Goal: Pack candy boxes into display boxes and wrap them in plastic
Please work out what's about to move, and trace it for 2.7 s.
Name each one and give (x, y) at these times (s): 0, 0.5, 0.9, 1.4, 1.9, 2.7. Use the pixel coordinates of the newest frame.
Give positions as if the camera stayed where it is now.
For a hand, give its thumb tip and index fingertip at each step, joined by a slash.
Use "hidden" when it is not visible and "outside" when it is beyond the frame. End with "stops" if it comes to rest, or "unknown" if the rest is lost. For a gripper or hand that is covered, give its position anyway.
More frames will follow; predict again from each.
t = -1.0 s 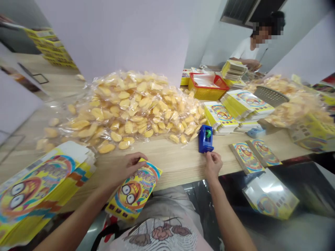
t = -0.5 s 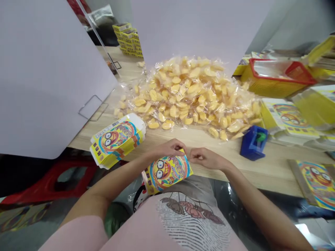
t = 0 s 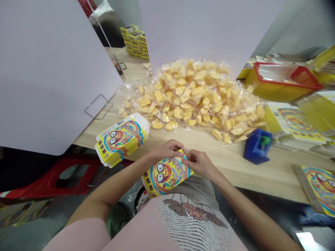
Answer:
yellow cartoon candy box: (167, 174) (178, 158) (186, 166) stops
wrapped yellow candy: hidden hidden hidden hidden (167, 134) (182, 131)
wrapped yellow candy: hidden hidden hidden hidden (178, 127) (198, 134)
left hand: (185, 158)/(186, 156) (183, 148)/(187, 144) (182, 181)/(187, 161) (160, 131)/(160, 123) (167, 127)/(168, 127) (184, 128)/(182, 127)
right hand: (183, 161)/(188, 160) (195, 161)/(189, 153) (194, 190)/(186, 184) (162, 117)/(161, 115) (178, 126)/(179, 121) (202, 126)/(205, 130)

